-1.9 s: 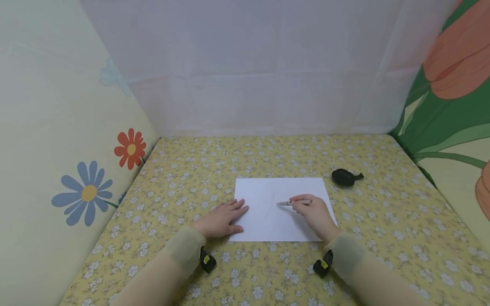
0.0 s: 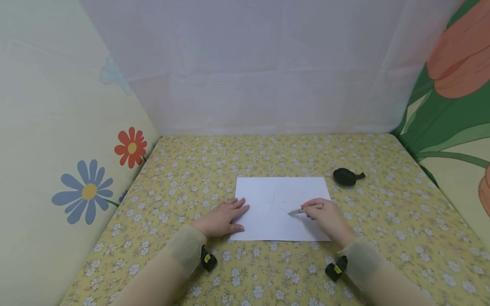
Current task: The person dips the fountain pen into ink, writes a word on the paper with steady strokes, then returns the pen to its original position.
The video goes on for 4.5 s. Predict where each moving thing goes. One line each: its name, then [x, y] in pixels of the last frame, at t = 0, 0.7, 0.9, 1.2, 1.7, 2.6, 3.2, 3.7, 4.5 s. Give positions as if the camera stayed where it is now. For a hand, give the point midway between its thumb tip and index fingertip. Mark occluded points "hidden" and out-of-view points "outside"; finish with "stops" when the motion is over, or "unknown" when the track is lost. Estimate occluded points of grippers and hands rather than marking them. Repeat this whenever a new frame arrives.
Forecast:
slim light-colored pen: [305, 209] [309, 211] [309, 207] [308, 200] [319, 193] [351, 184] [364, 180] [373, 183] [373, 185]
right hand: [294, 207] [298, 208] [298, 205] [297, 199] [312, 189] [340, 180] [355, 177] [365, 177] [365, 179]

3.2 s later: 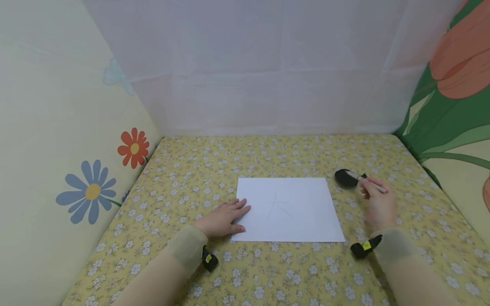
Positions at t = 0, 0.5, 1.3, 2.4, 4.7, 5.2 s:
slim light-colored pen: [365, 181] [375, 184] [375, 185] [367, 184] hidden [364, 185]
right hand: [357, 177] [366, 178] [366, 180] [360, 183] unknown

